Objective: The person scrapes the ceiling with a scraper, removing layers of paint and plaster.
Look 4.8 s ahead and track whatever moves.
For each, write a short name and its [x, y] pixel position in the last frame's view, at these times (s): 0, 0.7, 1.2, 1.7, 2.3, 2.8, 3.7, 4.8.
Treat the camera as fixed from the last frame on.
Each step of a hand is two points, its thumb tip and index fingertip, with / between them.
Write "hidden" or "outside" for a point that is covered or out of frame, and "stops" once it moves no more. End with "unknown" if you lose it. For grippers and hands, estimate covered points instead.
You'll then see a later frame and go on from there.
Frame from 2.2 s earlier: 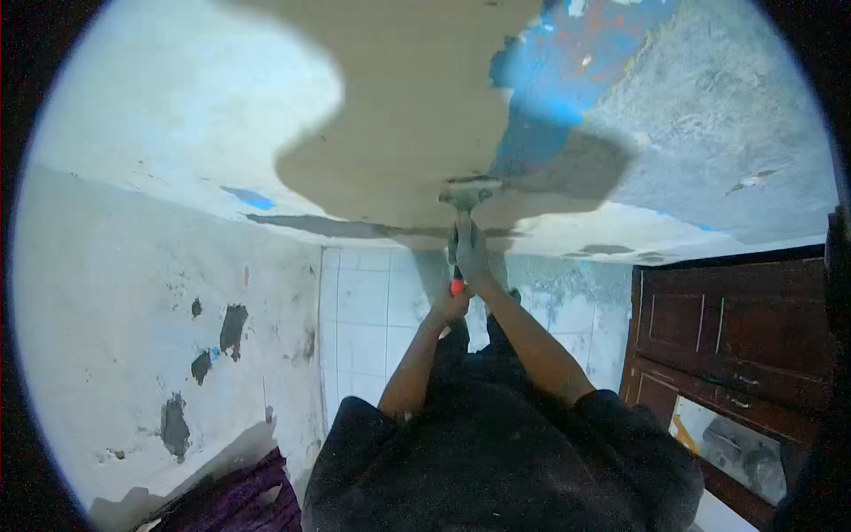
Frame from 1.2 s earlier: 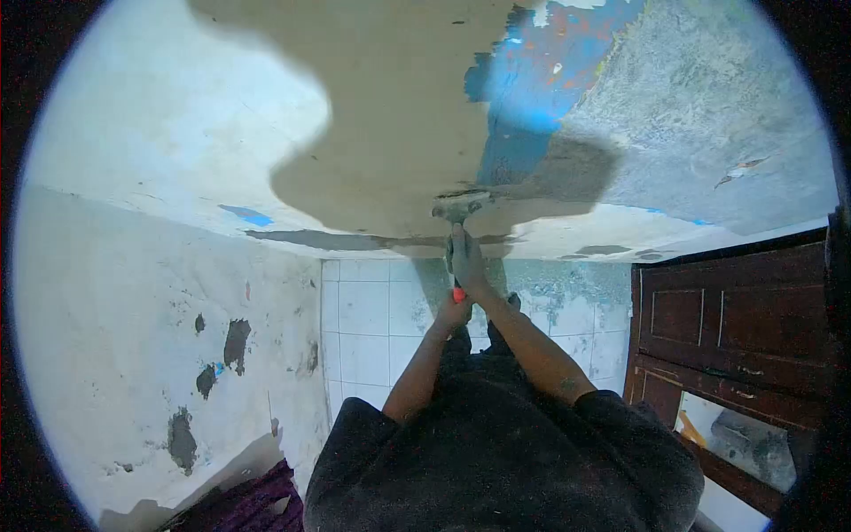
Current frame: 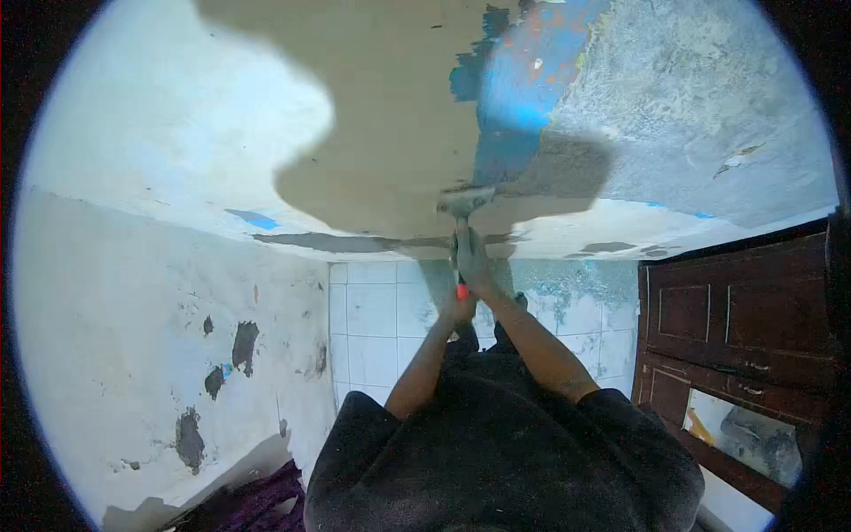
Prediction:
metal scraper with red and black handle: [461, 221] [466, 199] [461, 226] [477, 218] [503, 200] [499, 210] [497, 216] [502, 205]
left hand: [472, 286]/[470, 287] [474, 279]/[471, 281] [474, 297]/[469, 300] [477, 288]/[475, 293] [501, 284]/[494, 291] [502, 296]/[496, 297] [492, 300]/[487, 308] [493, 299]/[488, 302]
right hand: [465, 220]/[457, 240] [468, 205]/[459, 230] [461, 225]/[455, 246] [479, 221]/[469, 241] [497, 210]/[490, 234] [492, 217]/[486, 241] [489, 220]/[482, 244] [490, 214]/[482, 237]

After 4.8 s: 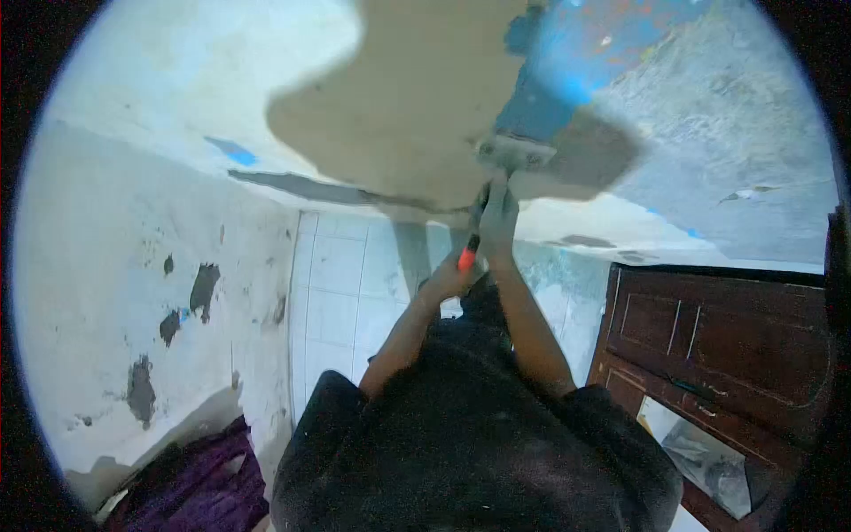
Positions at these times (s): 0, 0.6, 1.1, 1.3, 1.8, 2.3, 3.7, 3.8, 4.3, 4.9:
metal scraper with red and black handle: [507, 176] [494, 190] [488, 196] [486, 195] [505, 177] [496, 186] [469, 187] [467, 188] [459, 187] [456, 186]
left hand: [477, 270]/[471, 272] [468, 278]/[462, 283] [465, 290]/[459, 296] [464, 283]/[457, 289] [472, 271]/[468, 277] [473, 274]/[465, 277] [461, 269]/[458, 271] [462, 273]/[459, 274] [457, 260]/[452, 270] [451, 270]/[443, 275]
right hand: [497, 181]/[483, 204] [489, 192]/[477, 212] [485, 201]/[474, 223] [483, 197]/[473, 218] [498, 183]/[483, 206] [494, 190]/[479, 212] [467, 190]/[459, 212] [471, 188]/[462, 214] [459, 184]/[452, 207] [455, 184]/[444, 210]

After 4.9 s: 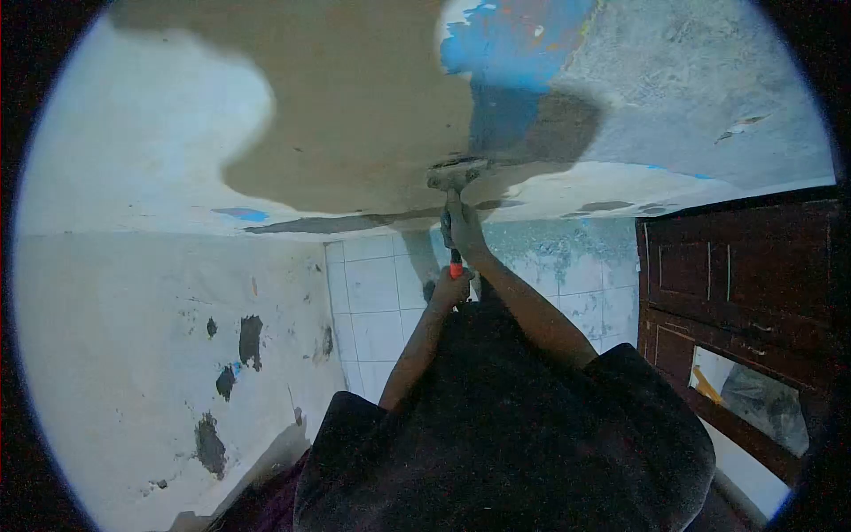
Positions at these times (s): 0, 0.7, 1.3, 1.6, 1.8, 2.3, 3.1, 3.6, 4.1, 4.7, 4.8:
metal scraper with red and black handle: [456, 194] [456, 191] [458, 192] [456, 193] [458, 175] [455, 180] [460, 191] [461, 185] [462, 191] [468, 189] [473, 175]
right hand: [453, 195]/[449, 221] [453, 192]/[449, 218] [454, 193]/[451, 219] [454, 191]/[451, 220] [453, 173]/[450, 205] [451, 183]/[451, 210] [454, 190]/[451, 216] [459, 184]/[454, 214] [462, 188]/[456, 217] [467, 184]/[460, 212] [472, 171]/[465, 202]

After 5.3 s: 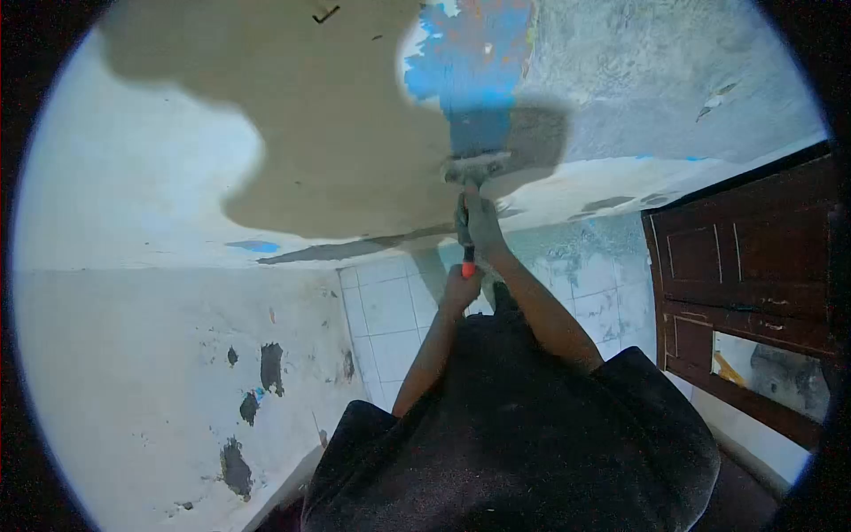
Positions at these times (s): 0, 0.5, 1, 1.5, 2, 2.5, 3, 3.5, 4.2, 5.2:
metal scraper with red and black handle: [475, 189] [473, 203] [469, 195] [465, 205] [465, 201] [462, 205] [462, 206] [454, 189] [463, 203] [468, 203]
right hand: [470, 188]/[467, 219] [469, 200]/[468, 226] [462, 198]/[464, 227] [458, 198]/[461, 225] [458, 200]/[461, 229] [453, 208]/[456, 229] [454, 210]/[458, 234] [448, 195]/[452, 222] [452, 212]/[455, 232] [459, 206]/[462, 227]

